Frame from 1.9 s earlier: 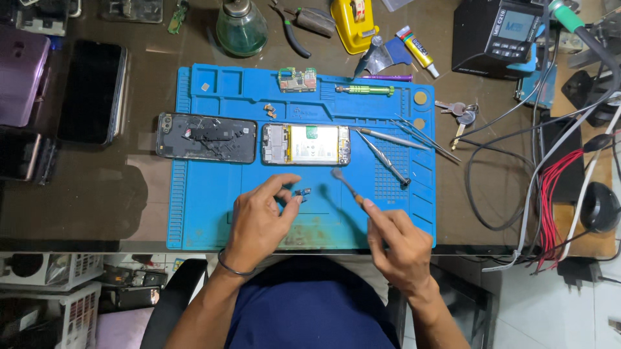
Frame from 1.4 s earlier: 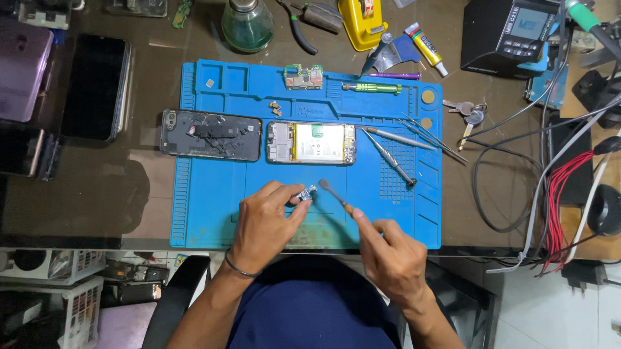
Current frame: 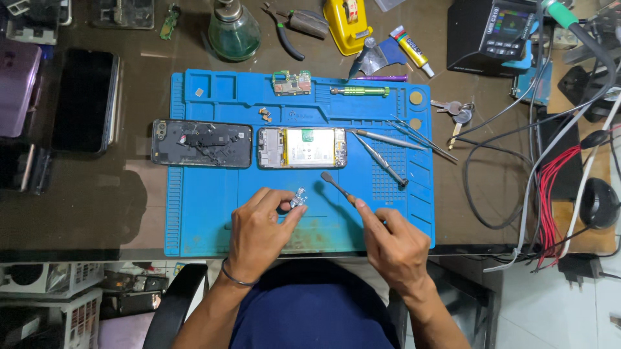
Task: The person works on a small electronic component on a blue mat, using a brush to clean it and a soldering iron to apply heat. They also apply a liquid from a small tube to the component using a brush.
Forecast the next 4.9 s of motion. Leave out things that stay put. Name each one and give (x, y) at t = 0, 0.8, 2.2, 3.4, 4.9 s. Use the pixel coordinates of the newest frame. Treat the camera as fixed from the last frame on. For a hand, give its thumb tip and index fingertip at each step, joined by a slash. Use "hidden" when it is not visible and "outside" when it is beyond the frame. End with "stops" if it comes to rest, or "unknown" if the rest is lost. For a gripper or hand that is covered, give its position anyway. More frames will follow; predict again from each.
small blue circuit board: (298, 198) (298, 199) (322, 202) (320, 200) (308, 206)
left hand: (303, 209)/(295, 201) (303, 210)/(296, 189) (312, 204)/(311, 198) (316, 207)/(309, 199) (315, 214)/(314, 196)
right hand: (373, 214)/(359, 203) (370, 205)/(368, 193) (335, 197)/(328, 188) (332, 199)/(327, 200) (332, 210)/(310, 203)

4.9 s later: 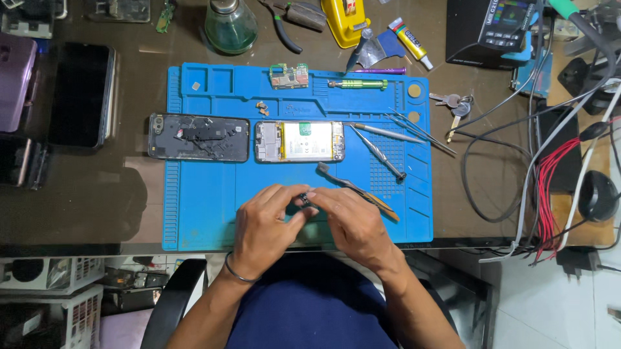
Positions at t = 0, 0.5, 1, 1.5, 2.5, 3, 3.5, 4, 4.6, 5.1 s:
silver scalpel: (387, 133) (387, 133) (378, 138) (378, 181) (358, 199) (354, 198) (354, 198) (356, 199) (357, 200) (362, 244)
left hand: (312, 207)/(311, 189) (300, 199)/(298, 199) (297, 192)/(296, 188) (306, 205)/(291, 186) (307, 208)/(303, 184) (305, 204)/(299, 185) (304, 207)/(303, 182) (305, 205)/(303, 183) (306, 206)/(305, 183) (309, 209)/(304, 178)
right hand: (329, 203)/(307, 195) (404, 131)/(402, 119) (383, 137)/(388, 136) (389, 190)/(383, 173) (349, 210)/(340, 195) (332, 200)/(320, 197) (330, 199)/(319, 199) (331, 199)/(320, 198) (331, 200)/(319, 200) (374, 220)/(362, 212)

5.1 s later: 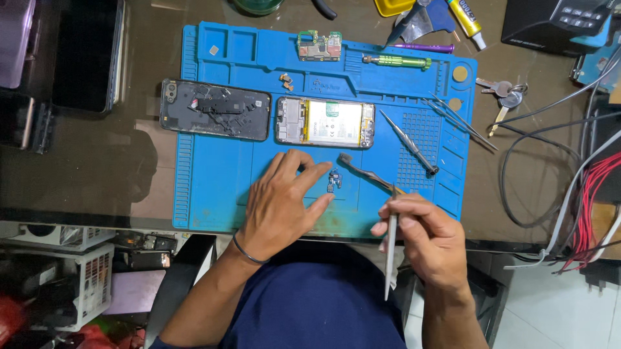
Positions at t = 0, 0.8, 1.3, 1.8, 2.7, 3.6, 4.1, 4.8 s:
silver scalpel: (391, 247) (395, 233) (390, 225) (386, 223) (386, 222) (388, 221) (388, 220) (392, 223)
right hand: (403, 220)/(390, 209) (361, 215)/(360, 205) (355, 206)/(352, 202) stops

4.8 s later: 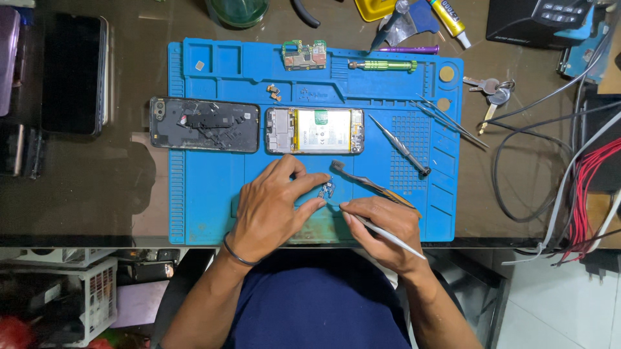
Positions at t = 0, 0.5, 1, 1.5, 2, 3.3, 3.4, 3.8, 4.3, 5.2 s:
small blue circuit board: (326, 191) (325, 191) (310, 189) (310, 190) (320, 190) stops
orange-handled toothbrush: (376, 188) (376, 188) (376, 188) (376, 188) (374, 186) (391, 165) (392, 170) (392, 172) (401, 183) (401, 183)
silver scalpel: (381, 232) (456, 188) (431, 145) (423, 141) (425, 148) stops
translucent flux syringe tube: hidden hidden hidden hidden hidden hidden hidden outside (316, 214) (299, 213)
small black cap: hidden hidden hidden hidden hidden hidden hidden hidden (344, 213) (371, 189)
left hand: (321, 203)/(326, 181) (317, 202)/(327, 182) (314, 196)/(308, 181) (312, 201)/(301, 178) (319, 204)/(316, 180) unknown
right hand: (346, 214)/(340, 212) (422, 214)/(448, 152) (430, 153)/(414, 145) (432, 155)/(415, 144) (377, 195)/(369, 183) (408, 185)/(401, 172) (409, 189)/(403, 176) (403, 195)/(398, 184) (351, 234)/(354, 202) (368, 192)/(374, 188)

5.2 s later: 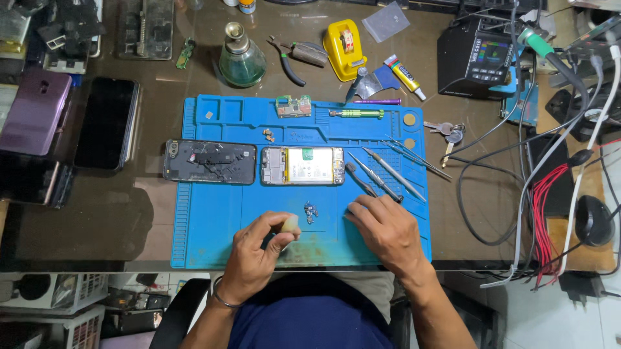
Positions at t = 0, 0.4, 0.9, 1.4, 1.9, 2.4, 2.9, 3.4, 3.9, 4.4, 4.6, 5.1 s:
silver scalpel: (396, 174) (396, 174) (391, 170) (411, 239) (396, 243) (334, 245) (338, 256) (332, 256) stops
translucent flux syringe tube: (288, 227) (283, 220) (290, 223) (286, 221) (275, 205) (288, 207) (315, 225) stops
left hand: (290, 236)/(294, 221) (283, 222)/(288, 203) (292, 223)/(294, 207) (285, 220)/(286, 202) (265, 200)/(275, 188) (276, 200)/(287, 187) (323, 232)/(312, 207) stops
right hand: (348, 211)/(353, 207) (402, 177)/(402, 165) (387, 169)/(397, 169) (414, 231)/(401, 219) (374, 235)/(375, 228) (337, 257)/(324, 234) (330, 255)/(331, 228) (327, 252)/(324, 228) stops

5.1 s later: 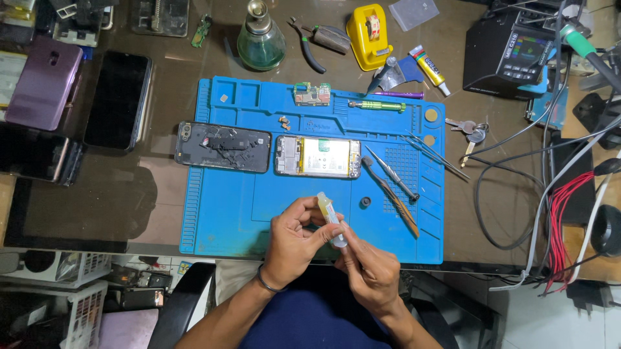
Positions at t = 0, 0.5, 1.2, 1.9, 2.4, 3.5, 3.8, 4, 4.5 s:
silver scalpel: (346, 250) (347, 251) (346, 252) (433, 235) (396, 235) (385, 237) (395, 241) (384, 246) (373, 248)
translucent flux syringe tube: (332, 220) (332, 220) (331, 222) (308, 220) (307, 221) (308, 223) (285, 213) (266, 199) (274, 203)
left hand: (340, 226)/(331, 203) (341, 227)/(332, 205) (340, 228)/(331, 206) (314, 222)/(316, 205) (312, 221)/(314, 208) (313, 222)/(316, 208) (297, 213)/(292, 197) (279, 199)/(279, 185) (285, 203)/(280, 195)
right hand: (344, 246)/(343, 227) (345, 247)/(343, 229) (344, 247)/(343, 228) (450, 231)/(417, 226) (383, 232)/(381, 221) (375, 230)/(370, 224) (380, 237)/(376, 229) (361, 239)/(364, 230) (351, 239)/(354, 231)

